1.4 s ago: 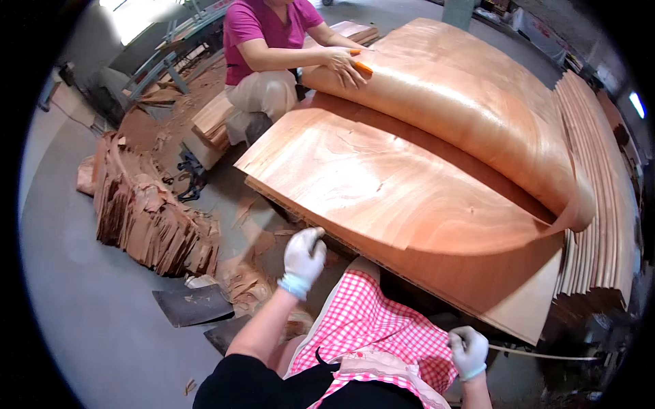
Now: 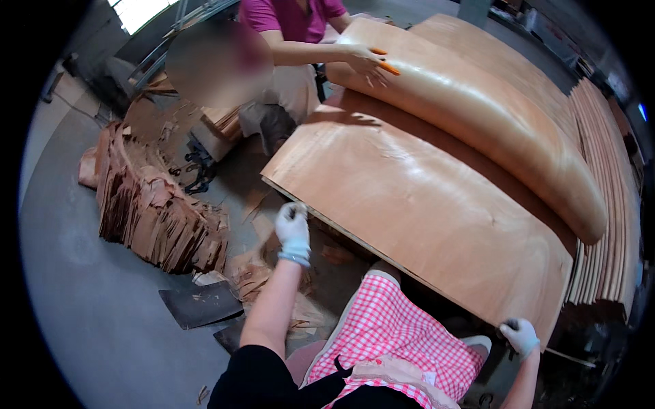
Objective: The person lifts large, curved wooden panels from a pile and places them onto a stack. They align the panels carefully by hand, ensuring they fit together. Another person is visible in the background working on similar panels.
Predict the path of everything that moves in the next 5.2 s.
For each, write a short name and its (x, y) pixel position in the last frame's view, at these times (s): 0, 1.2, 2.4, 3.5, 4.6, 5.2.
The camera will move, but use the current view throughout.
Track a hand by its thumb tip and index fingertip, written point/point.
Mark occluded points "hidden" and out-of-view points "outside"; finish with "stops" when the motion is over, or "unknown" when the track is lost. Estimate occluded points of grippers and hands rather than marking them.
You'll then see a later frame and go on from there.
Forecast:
thin brown veneer tape: (399, 274) (407, 274) (487, 316) (387, 256) (479, 307) (487, 314)
left hand: (301, 204)/(301, 206) (260, 172)/(237, 165) (473, 305)/(483, 269) (275, 184)/(273, 179) (475, 300)/(481, 264) (464, 298)/(473, 259)
right hand: (502, 328)/(501, 330) (496, 325)/(503, 328) (537, 348)/(537, 351) (513, 328)/(513, 329) (487, 316)/(490, 317) (538, 349)/(539, 351)

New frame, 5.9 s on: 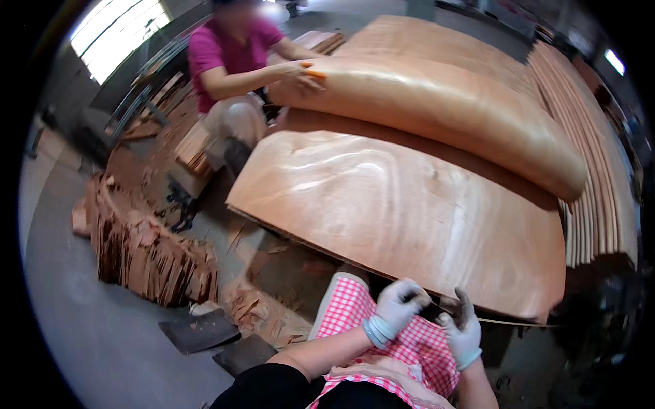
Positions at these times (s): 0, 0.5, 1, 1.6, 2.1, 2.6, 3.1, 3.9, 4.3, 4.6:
thin brown veneer tape: (440, 308) (346, 262) (391, 271) (467, 300) (566, 327) (433, 300) (348, 257) (449, 292) (470, 301) (468, 303)
left hand: (424, 299)/(423, 297) (233, 199)/(231, 201) (245, 194)/(226, 187) (425, 285)/(427, 248) (430, 287)/(425, 267) (409, 290)/(410, 289) (236, 198)/(233, 201) (434, 282)/(428, 244) (428, 283)/(425, 242) (422, 282)/(422, 243)
right hand: (444, 315)/(449, 299) (505, 311)/(510, 312) (483, 310)/(493, 311) (523, 319)/(524, 317) (536, 319)/(535, 320) (445, 309)/(455, 292) (505, 310)/(508, 312) (475, 303)/(483, 304) (533, 322)/(533, 319) (538, 324)/(540, 325)

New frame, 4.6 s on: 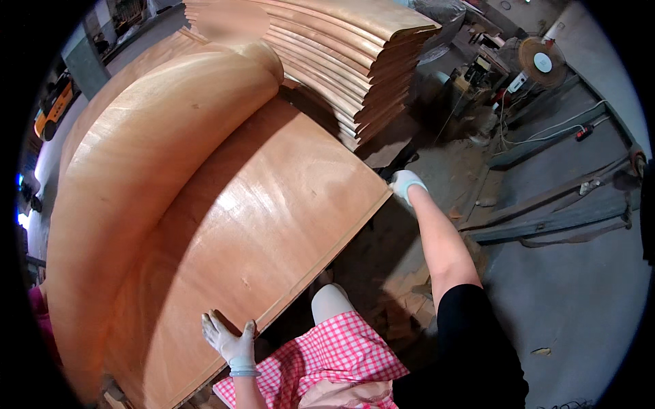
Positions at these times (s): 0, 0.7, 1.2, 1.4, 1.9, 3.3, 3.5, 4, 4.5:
thin brown veneer tape: (297, 286) (296, 337) (201, 374) (211, 368) (258, 324) (291, 340) (221, 358) (215, 365) (270, 312)
left hand: (249, 326)/(208, 312) (270, 362)/(266, 359) outside (157, 405)/(159, 407) (208, 342)/(178, 337) (259, 362)/(256, 360) (190, 377)/(189, 378) (158, 403)/(159, 405) (249, 319)/(211, 308)
right hand: (391, 187)/(396, 182) (262, 376)/(257, 362) (323, 255)/(327, 245) (322, 264)/(332, 250) (304, 279)/(314, 264) (255, 376)/(249, 361) (279, 319)/(282, 311) (324, 262)/(334, 248) (307, 276)/(318, 261)

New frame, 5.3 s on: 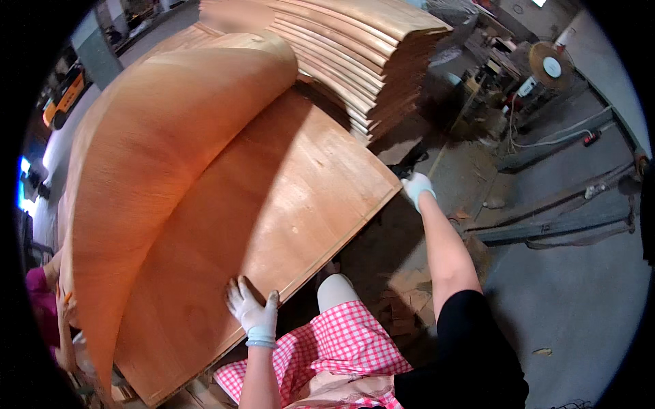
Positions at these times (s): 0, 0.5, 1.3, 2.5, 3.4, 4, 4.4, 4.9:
thin brown veneer tape: (305, 273) (314, 301) (216, 349) (310, 271) (214, 350) (221, 346) (287, 285) (301, 276)
left hand: (273, 295)/(238, 279) (286, 332)/(282, 326) (155, 390)/(155, 390) (282, 291)/(245, 271) (165, 381)/(165, 383) (150, 395)/(146, 399) (273, 293)/(235, 276) unknown
right hand: (400, 181)/(407, 177) (277, 342)/(277, 333) (330, 251)/(339, 236) (405, 181)/(410, 179) (321, 269)/(323, 264) (313, 264)/(324, 245) (307, 269)/(316, 258) (393, 190)/(397, 187)

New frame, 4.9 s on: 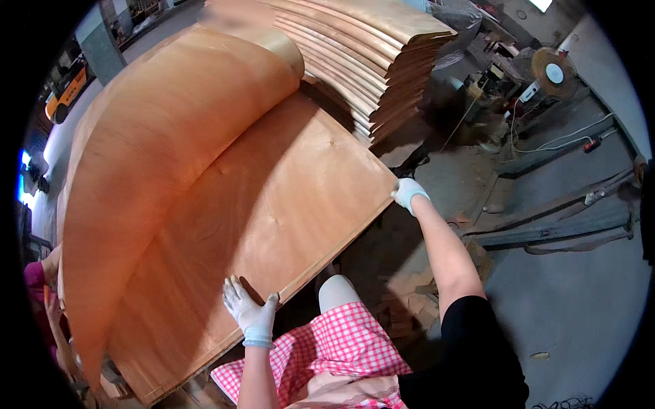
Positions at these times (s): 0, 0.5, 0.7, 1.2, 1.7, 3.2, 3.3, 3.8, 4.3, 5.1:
thin brown veneer tape: (302, 276) (335, 288) (253, 336) (209, 359) (263, 309) (252, 342) (230, 341) (211, 349) (277, 296) (306, 272)
right hand: (395, 191)/(398, 188) (293, 333)/(291, 324) (276, 330)/(273, 316) (330, 250)/(339, 239) (312, 268)/(324, 253) (279, 333)/(277, 323) (298, 302)/(300, 297) (326, 255)/(337, 243) (307, 268)/(318, 256) (410, 176)/(416, 175)

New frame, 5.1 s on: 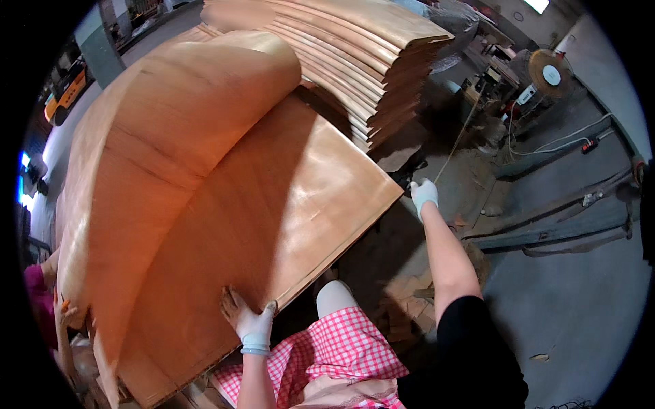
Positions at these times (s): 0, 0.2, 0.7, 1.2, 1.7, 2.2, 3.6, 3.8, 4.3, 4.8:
thin brown veneer tape: (305, 278) (408, 186) (229, 344) (212, 359) (274, 304) (308, 273) (210, 356) (215, 346) (292, 282) (309, 272)
left hand: (271, 305)/(229, 287) (290, 312)/(274, 303) (201, 360)/(200, 361) (152, 394)/(153, 396) (230, 319)/(205, 307) (273, 303)/(240, 283) (152, 392)/(153, 394) (148, 393)/(146, 394) (278, 293)/(242, 273) (273, 299)/(239, 281)
right hand: (410, 183)/(416, 181) (361, 233)/(365, 228) (270, 330)/(267, 315) (336, 256)/(345, 245) (316, 269)/(327, 257) (395, 199)/(396, 195) (325, 258)/(335, 246) (316, 266)/(329, 250) (309, 271)/(316, 263) (405, 188)/(409, 185)

